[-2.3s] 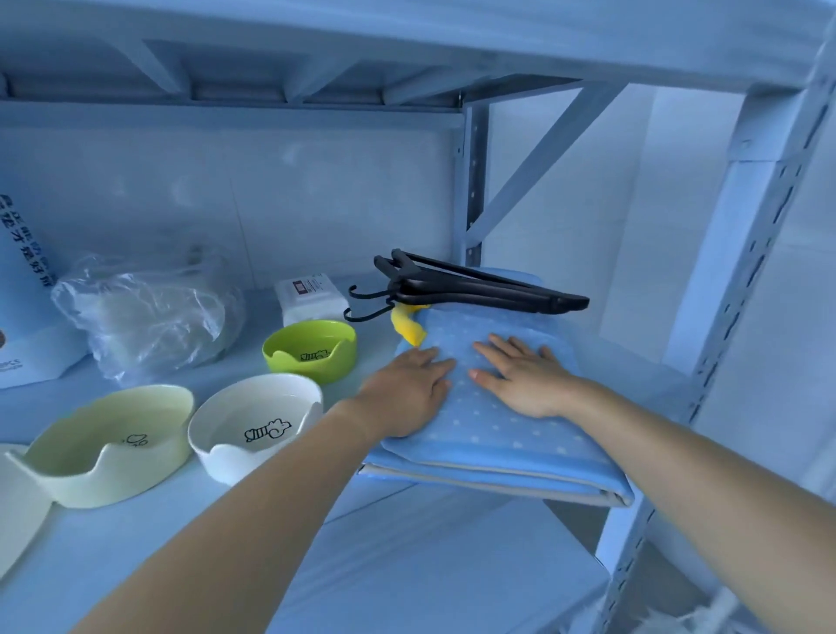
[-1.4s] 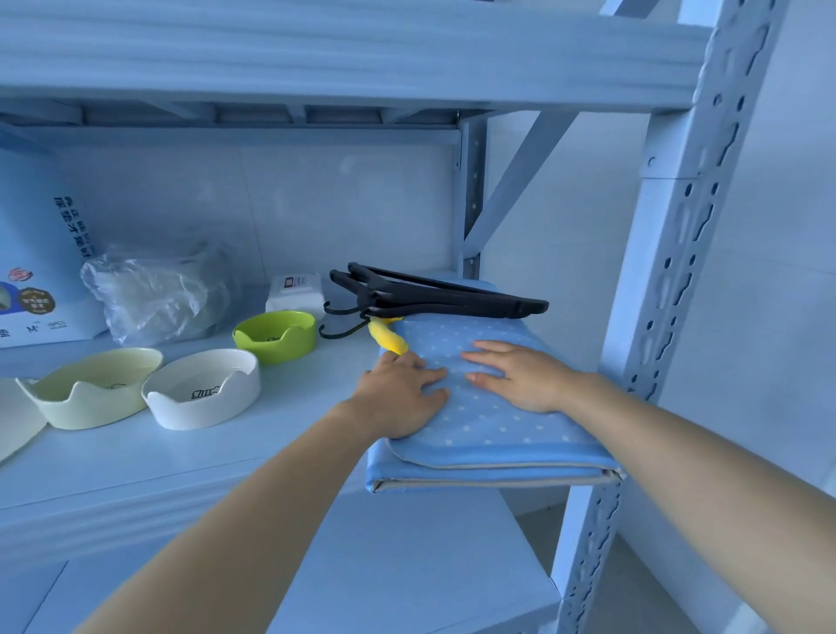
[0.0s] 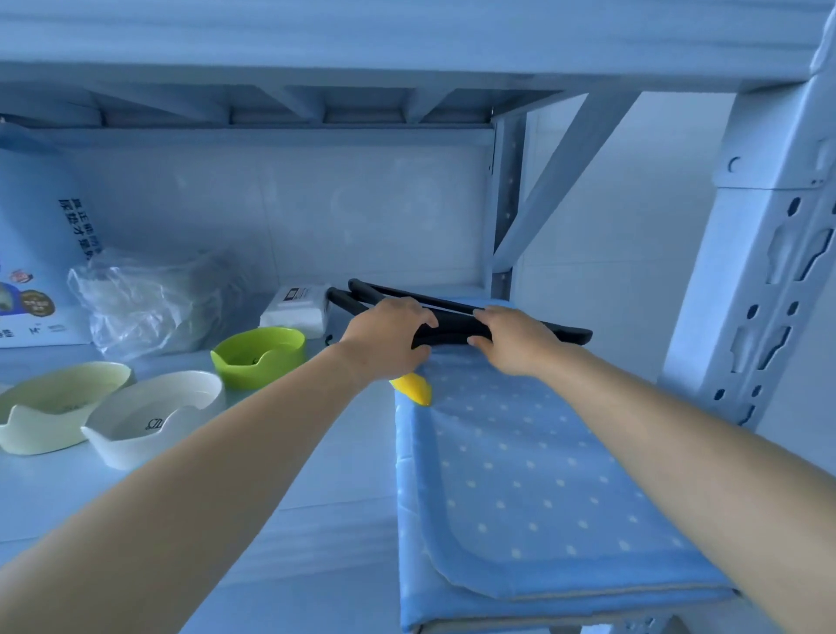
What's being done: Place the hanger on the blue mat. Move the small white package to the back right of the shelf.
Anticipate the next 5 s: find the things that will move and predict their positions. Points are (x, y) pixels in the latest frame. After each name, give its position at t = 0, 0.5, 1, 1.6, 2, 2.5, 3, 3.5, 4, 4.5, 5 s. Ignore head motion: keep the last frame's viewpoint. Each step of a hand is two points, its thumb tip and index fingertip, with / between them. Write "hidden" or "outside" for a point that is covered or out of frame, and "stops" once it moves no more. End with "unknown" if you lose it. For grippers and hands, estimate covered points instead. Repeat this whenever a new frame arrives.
bunch of black hangers: (447, 324) (437, 321) (434, 323) (432, 337) (428, 338) (435, 350) (429, 341) stops
left hand: (428, 343)/(434, 317) (432, 339)/(437, 319) (423, 341)/(428, 323) (415, 356)/(444, 335) (436, 376)/(459, 377) (412, 374)/(459, 355) (413, 457)/(425, 419) (137, 579)/(152, 531) (6, 570)/(41, 514) (150, 476)/(166, 445) (108, 406)/(129, 390)
right hand: (470, 336)/(479, 319) (458, 328)/(455, 322) (466, 348)/(465, 343) (472, 382)/(484, 360) (486, 402)/(493, 398) (534, 384)/(529, 363) (482, 459)/(468, 424) (199, 542)/(197, 501) (48, 556)/(62, 508) (195, 464)/(197, 436) (173, 389)/(178, 375)

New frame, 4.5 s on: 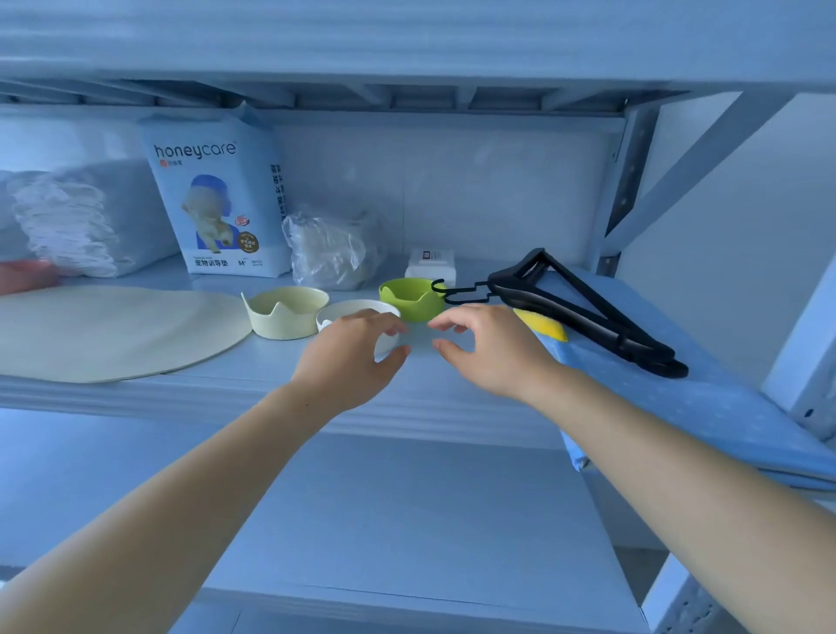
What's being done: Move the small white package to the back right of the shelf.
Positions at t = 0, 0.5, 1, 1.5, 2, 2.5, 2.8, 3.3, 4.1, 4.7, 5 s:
bunch of black hangers: (568, 309) (568, 309) (568, 309) (550, 288) (563, 282) (562, 275) (525, 259) stops
small white wipes pack: (430, 267) (430, 267) (430, 267) (430, 267) (430, 267) (430, 267) (430, 267) (433, 266) (459, 270) (453, 261) (455, 256)
left hand: (405, 344)/(408, 330) (372, 300)/(375, 295) (391, 258)/(399, 250) (436, 286)/(446, 279) (460, 294)/(464, 292) (478, 292)/(484, 287) (448, 261)/(450, 255) (418, 259)/(424, 250) (435, 264)/(452, 261) (434, 264)/(447, 257) (422, 267)/(450, 253)
right hand: (434, 341)/(428, 326) (410, 295)/(406, 288) (421, 258)/(420, 247) (439, 290)/(451, 293) (461, 302)/(469, 298) (487, 294)/(488, 293) (454, 263)/(463, 268) (441, 262)/(444, 261) (463, 270)/(465, 255) (468, 274)/(451, 257) (471, 269)/(455, 251)

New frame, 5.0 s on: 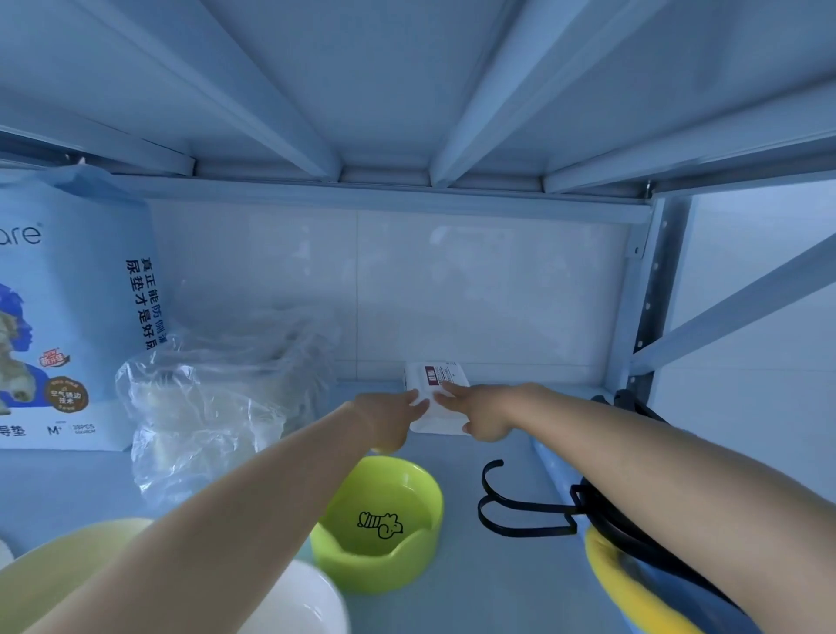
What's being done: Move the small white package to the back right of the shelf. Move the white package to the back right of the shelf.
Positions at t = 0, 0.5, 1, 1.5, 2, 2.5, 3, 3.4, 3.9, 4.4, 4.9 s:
small white wipes pack: (438, 396) (438, 397) (415, 415) stops
left hand: (387, 423)/(430, 392) (387, 411)/(409, 387) (324, 495)/(329, 445) outside unknown
right hand: (466, 422)/(438, 388) (450, 427)/(434, 393) (362, 474)/(348, 430) outside unknown

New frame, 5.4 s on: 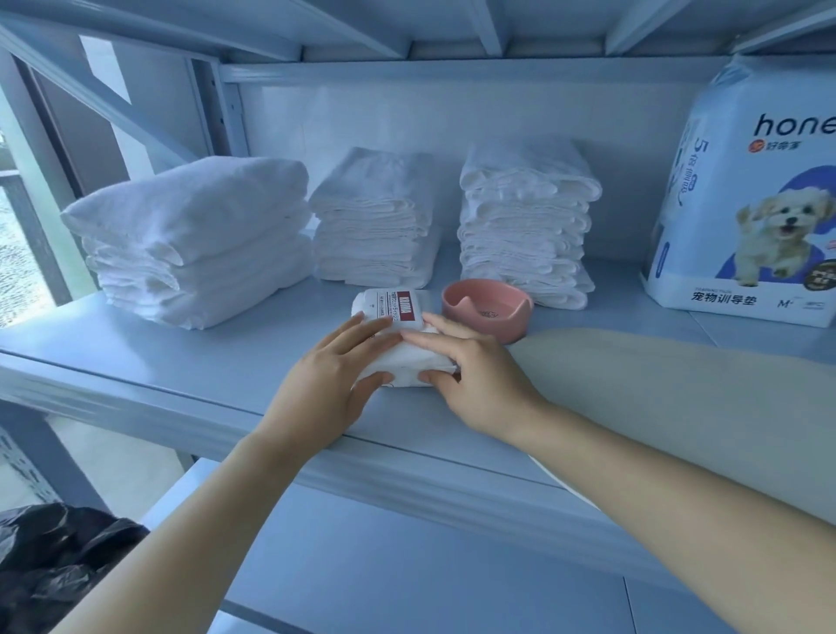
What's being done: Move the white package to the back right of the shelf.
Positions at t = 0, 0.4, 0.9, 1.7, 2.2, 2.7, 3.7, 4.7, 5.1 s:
white wipes pack with red label: (398, 336) (439, 312) outside outside outside outside outside outside outside
left hand: (384, 376)/(399, 332) (414, 356)/(442, 313) (814, 448)/outside outside outside outside outside outside outside
right hand: (425, 370)/(402, 325) (470, 353)/(450, 313) outside outside outside outside outside outside outside

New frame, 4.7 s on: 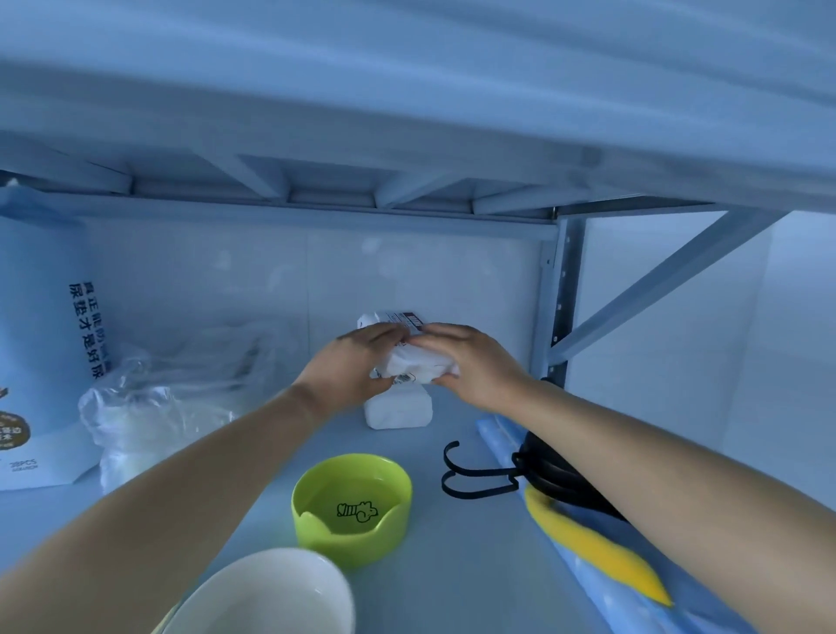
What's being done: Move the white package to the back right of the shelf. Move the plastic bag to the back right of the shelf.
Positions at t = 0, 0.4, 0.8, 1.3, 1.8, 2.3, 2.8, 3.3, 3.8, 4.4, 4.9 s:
white wipes pack with red label: (408, 348) (403, 354) (398, 373) (398, 370) (395, 366) (389, 364) stops
clear plastic bag with white contents: (183, 405) (183, 405) (183, 405) (183, 405) (183, 405) (183, 405) (183, 405) (177, 425) (188, 428) (290, 399) (310, 390)
left hand: (388, 376)/(403, 332) (391, 375)/(403, 338) (385, 391)/(396, 359) (363, 401)/(406, 378) (349, 405)/(387, 365) (318, 406)/(340, 379) (116, 426)/(150, 400) (147, 439)/(174, 390) (149, 453)/(171, 396) (262, 418)/(279, 370) (288, 401)/(297, 358)
right hand: (435, 378)/(409, 335) (430, 375)/(403, 343) (425, 389)/(393, 364) (429, 383)/(413, 372) (433, 396)/(412, 381) (378, 374)/(361, 359) (177, 419)/(156, 404) (163, 439)/(188, 395) (175, 445)/(197, 408) (286, 415)/(296, 382) (306, 398)/(313, 369)

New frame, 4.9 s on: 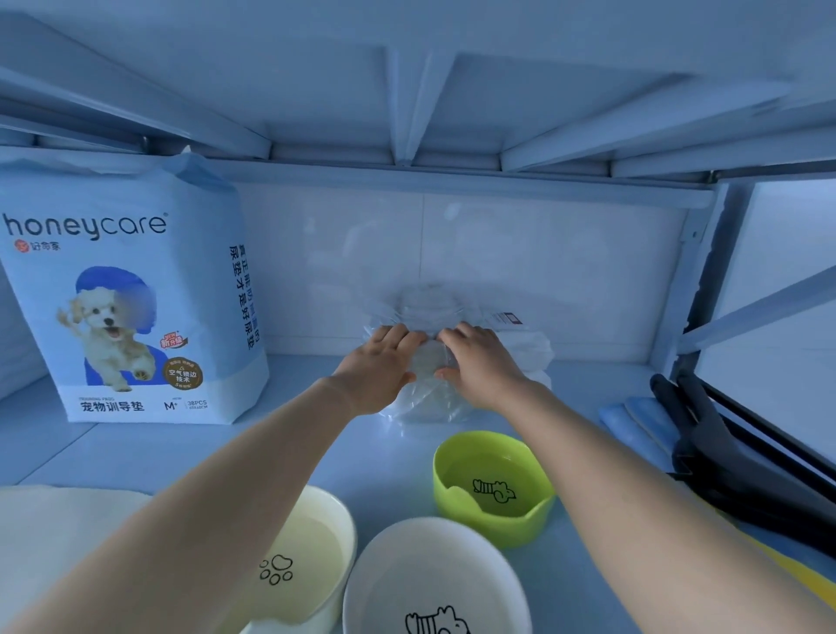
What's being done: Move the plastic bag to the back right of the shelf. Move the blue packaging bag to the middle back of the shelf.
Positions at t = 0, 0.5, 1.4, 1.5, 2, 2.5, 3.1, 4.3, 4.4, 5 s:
blue honeycare pet pad bag: (137, 290) (137, 290) (137, 290) (137, 290) (137, 290) (137, 290) (150, 296) (209, 299) (212, 298) (276, 304)
left hand: (416, 369)/(425, 327) (408, 385)/(418, 328) (52, 420)/(86, 392) (11, 421)/(47, 394) outside/(32, 390) (31, 368)/(26, 295) (87, 384)/(42, 292) (121, 285)/(100, 192) (120, 283)/(98, 192) (192, 290)/(171, 207)
right hand: (434, 368)/(439, 340) (433, 369)/(436, 333) (153, 419)/(140, 388) (135, 425)/(126, 392) (116, 412)/(109, 383) (191, 386)/(178, 336) (178, 371)/(166, 302) (219, 263)/(238, 188) (217, 262)/(237, 192) (298, 281)/(310, 197)

